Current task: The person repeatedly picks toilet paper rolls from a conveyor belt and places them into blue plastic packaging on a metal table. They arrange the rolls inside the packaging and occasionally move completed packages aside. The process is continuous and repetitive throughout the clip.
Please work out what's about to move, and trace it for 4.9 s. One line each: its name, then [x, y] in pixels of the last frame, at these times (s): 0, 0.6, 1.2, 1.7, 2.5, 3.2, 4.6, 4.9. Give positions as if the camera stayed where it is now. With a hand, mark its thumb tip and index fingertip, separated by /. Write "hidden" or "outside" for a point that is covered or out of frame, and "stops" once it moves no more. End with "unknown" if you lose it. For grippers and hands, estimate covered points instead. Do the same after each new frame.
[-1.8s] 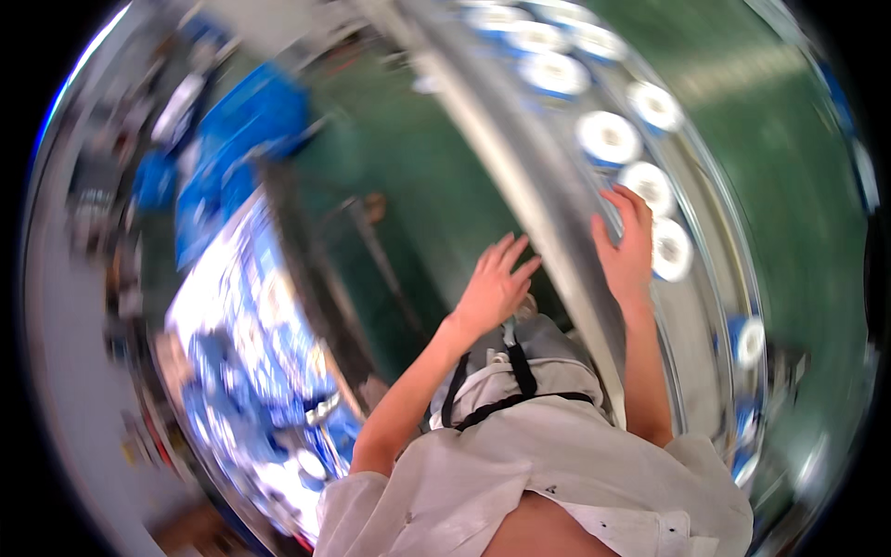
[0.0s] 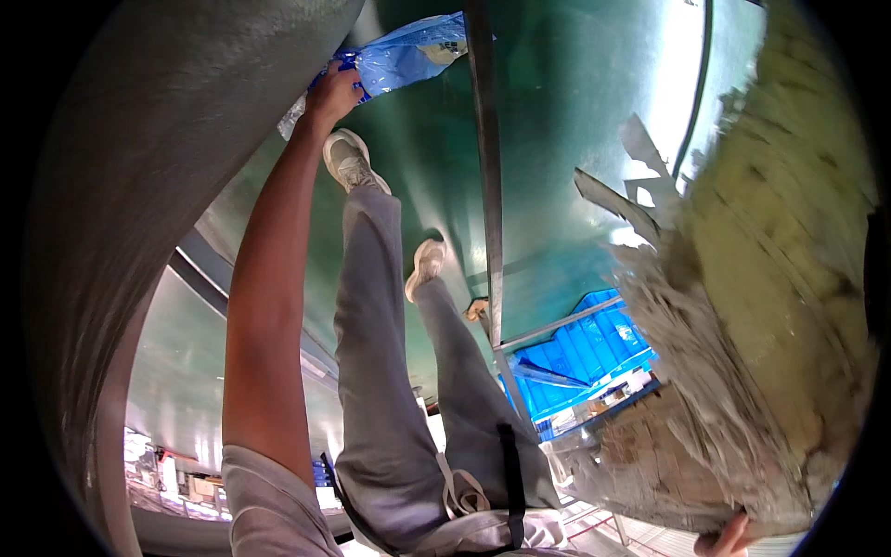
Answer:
crumpled blue plastic wrapper: [397, 58] [377, 117] hidden hidden [144, 43] hidden hidden hidden
left hand: [352, 90]/[352, 76] [378, 162]/[372, 154] unknown
right hand: [728, 519]/[741, 497] [729, 461]/[773, 438] unknown

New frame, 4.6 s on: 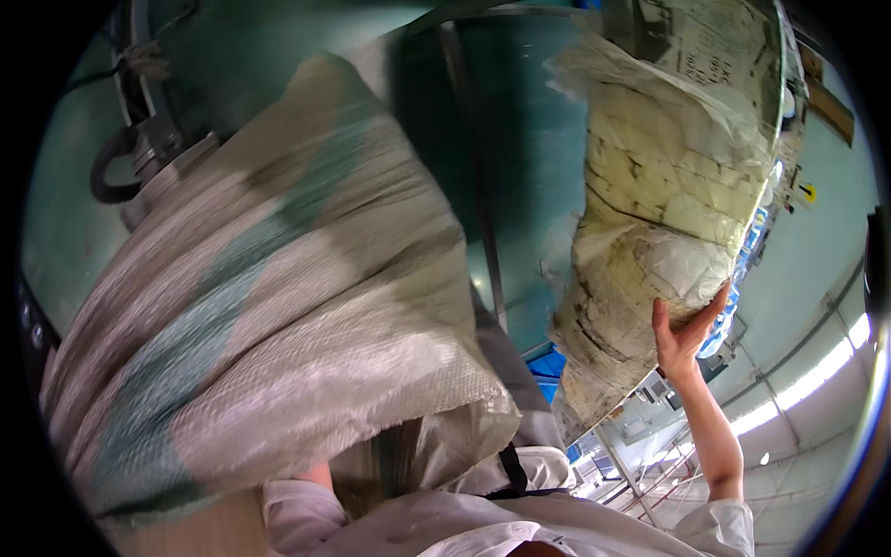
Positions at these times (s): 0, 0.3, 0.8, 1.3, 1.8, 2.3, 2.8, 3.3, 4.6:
large woven waste sack: [285, 327] [285, 327] [253, 346] [683, 424] [683, 424] [683, 424] [683, 424] [683, 424] hidden
torn blue Manhua toilet roll bag: [684, 283] [684, 283] [684, 283] [652, 325] [658, 318] stops
bunch of four blue-wrapped toilet rolls: [691, 269] [691, 269] [691, 269] [691, 269] [688, 270] [658, 284] [641, 324] [632, 312] [676, 416]
left hand: [315, 333]/[290, 306] [281, 284]/[265, 260] [241, 288]/[233, 263] [663, 303]/[700, 277] [656, 247]/[705, 230] [630, 299]/[667, 286] [651, 280]/[667, 254] [614, 263]/[654, 255] [710, 372]/[716, 375]
right hand: [654, 305]/[721, 273] [619, 285]/[689, 235] [641, 292]/[692, 242] [618, 333]/[619, 326] [631, 338]/[647, 333] [634, 318]/[676, 294] [597, 374]/[642, 347] [596, 353]/[641, 331] [642, 414]/[652, 412]

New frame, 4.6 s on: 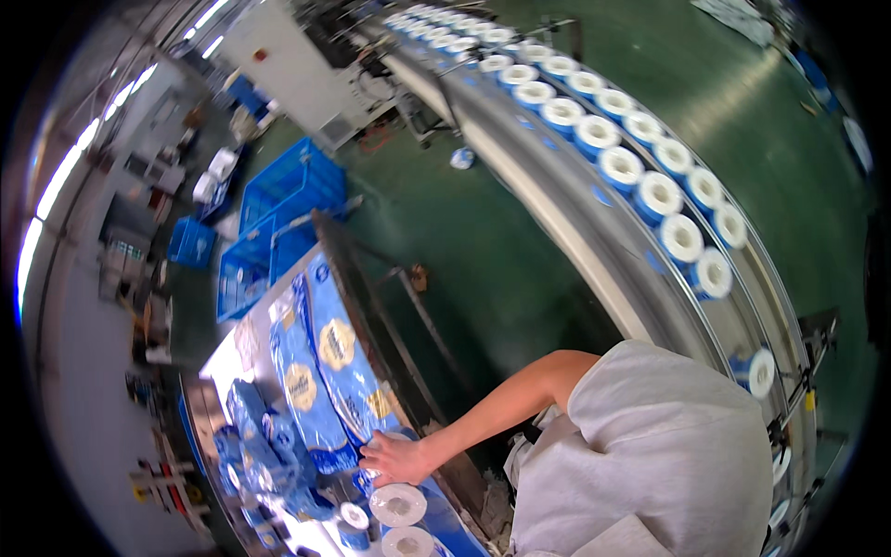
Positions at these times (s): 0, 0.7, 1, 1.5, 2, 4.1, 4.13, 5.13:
bunch of four blue-wrapped toilet rolls: [402, 525] [657, 218] [749, 222] [732, 231] [663, 139] hidden hidden hidden
pair of blue-wrapped toilet rolls: hidden hidden hidden hidden hidden [398, 508] [398, 498] [742, 316]
left hand: [407, 556]/[389, 555] [596, 219]/[624, 180] [705, 185]/[735, 170] [691, 199]/[716, 186] [567, 258]/[570, 229] [418, 530]/[369, 521] [416, 523]/[366, 509] [699, 349]/[723, 312]
right hand: [404, 480]/[384, 480] [712, 265]/[728, 230] [774, 278]/[791, 253] [762, 269]/[773, 247] [699, 175]/[712, 158] [434, 504]/[384, 494] [433, 497]/[382, 484] [740, 345]/[767, 326]

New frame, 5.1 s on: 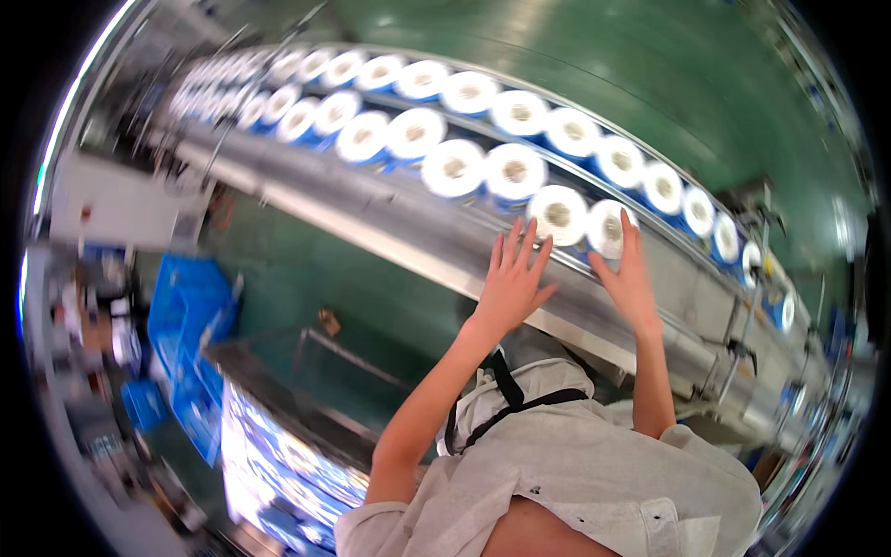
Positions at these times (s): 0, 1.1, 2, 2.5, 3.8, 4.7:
large woven waste sack: hidden [678, 413] [678, 413] [678, 413] [678, 413] [641, 450]
torn blue Manhua toilet roll bag: hidden [485, 514] outside [636, 489] hidden hidden
left hand: [550, 285]/[553, 239] [497, 485]/[500, 482] outside [628, 494]/[652, 481] [617, 352]/[621, 350] [653, 427]/[653, 428]
right hand: [597, 255]/[622, 217] [455, 511]/[433, 515] outside [630, 484]/[630, 467] [581, 498]/[580, 499] [447, 528]/[435, 542]

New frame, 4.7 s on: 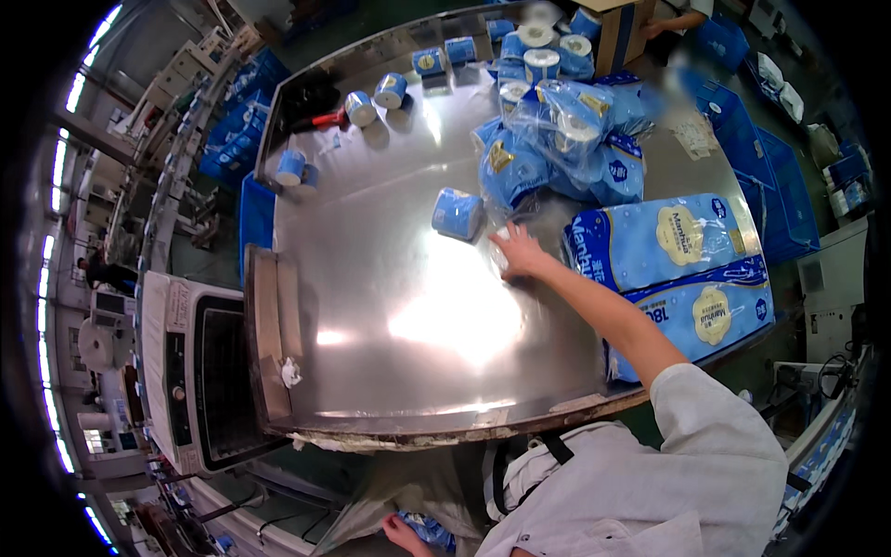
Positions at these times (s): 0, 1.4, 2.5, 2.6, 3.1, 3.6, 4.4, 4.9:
large woven waste sack: [390, 504] [339, 535] stops
single blue-wrapped toilet roll: [512, 251] [607, 513] [668, 484] [655, 493] outside hidden hidden hidden
blue Manhua 1800 toilet roll pack: [692, 320] [692, 320] [692, 320] [692, 320] [692, 320] [692, 320] [666, 310] [666, 310]
left hand: [395, 519]/[393, 516] [599, 542]/[618, 479] [668, 467]/[668, 443] [656, 481]/[664, 461] [621, 499]/[644, 488] [591, 388]/[592, 366] [587, 364]/[568, 352] [628, 324]/[632, 294]
right hand: [501, 282]/[491, 239] [592, 543]/[645, 469] [634, 507]/[691, 481] [622, 516]/[672, 497] outside [705, 531]/[716, 532] [644, 337]/[624, 327] [763, 289]/[751, 272]

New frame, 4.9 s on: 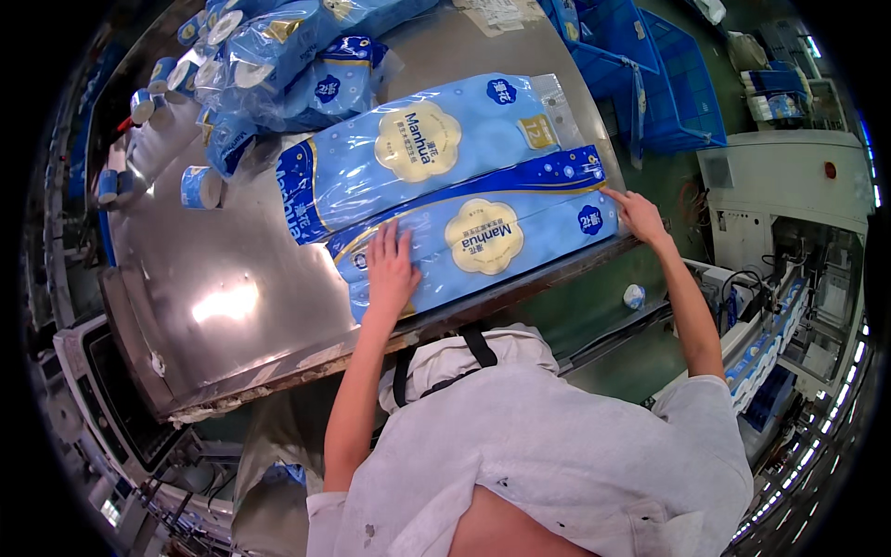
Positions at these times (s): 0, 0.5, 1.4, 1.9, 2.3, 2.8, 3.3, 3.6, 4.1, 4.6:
blue Manhua 1800 toilet roll pack: [476, 237] [439, 252] [270, 322] [245, 330] [242, 331] [245, 341] [224, 325] [235, 324] [247, 312] [247, 312]
single blue-wrapped toilet roll: hidden hidden hidden hidden hidden hidden [183, 349] [178, 229] [151, 234] [152, 262]
left hand: [411, 265]/[408, 232] [333, 290]/[326, 258] [207, 355]/[202, 342] [192, 355]/[181, 348] [211, 359]/[204, 355] [214, 371]/[210, 371] [217, 406]/[215, 412] [214, 383]/[212, 388] [232, 341]/[199, 326] [235, 364]/[211, 354]
right hand: [624, 211]/[604, 189] [558, 205]/[572, 181] [378, 269]/[375, 250] [331, 280]/[307, 256] [204, 341]/[192, 336] [206, 333]/[204, 331] [170, 244]/[174, 237] [195, 257]/[192, 246] [173, 240]/[167, 214] [163, 258]/[162, 223]

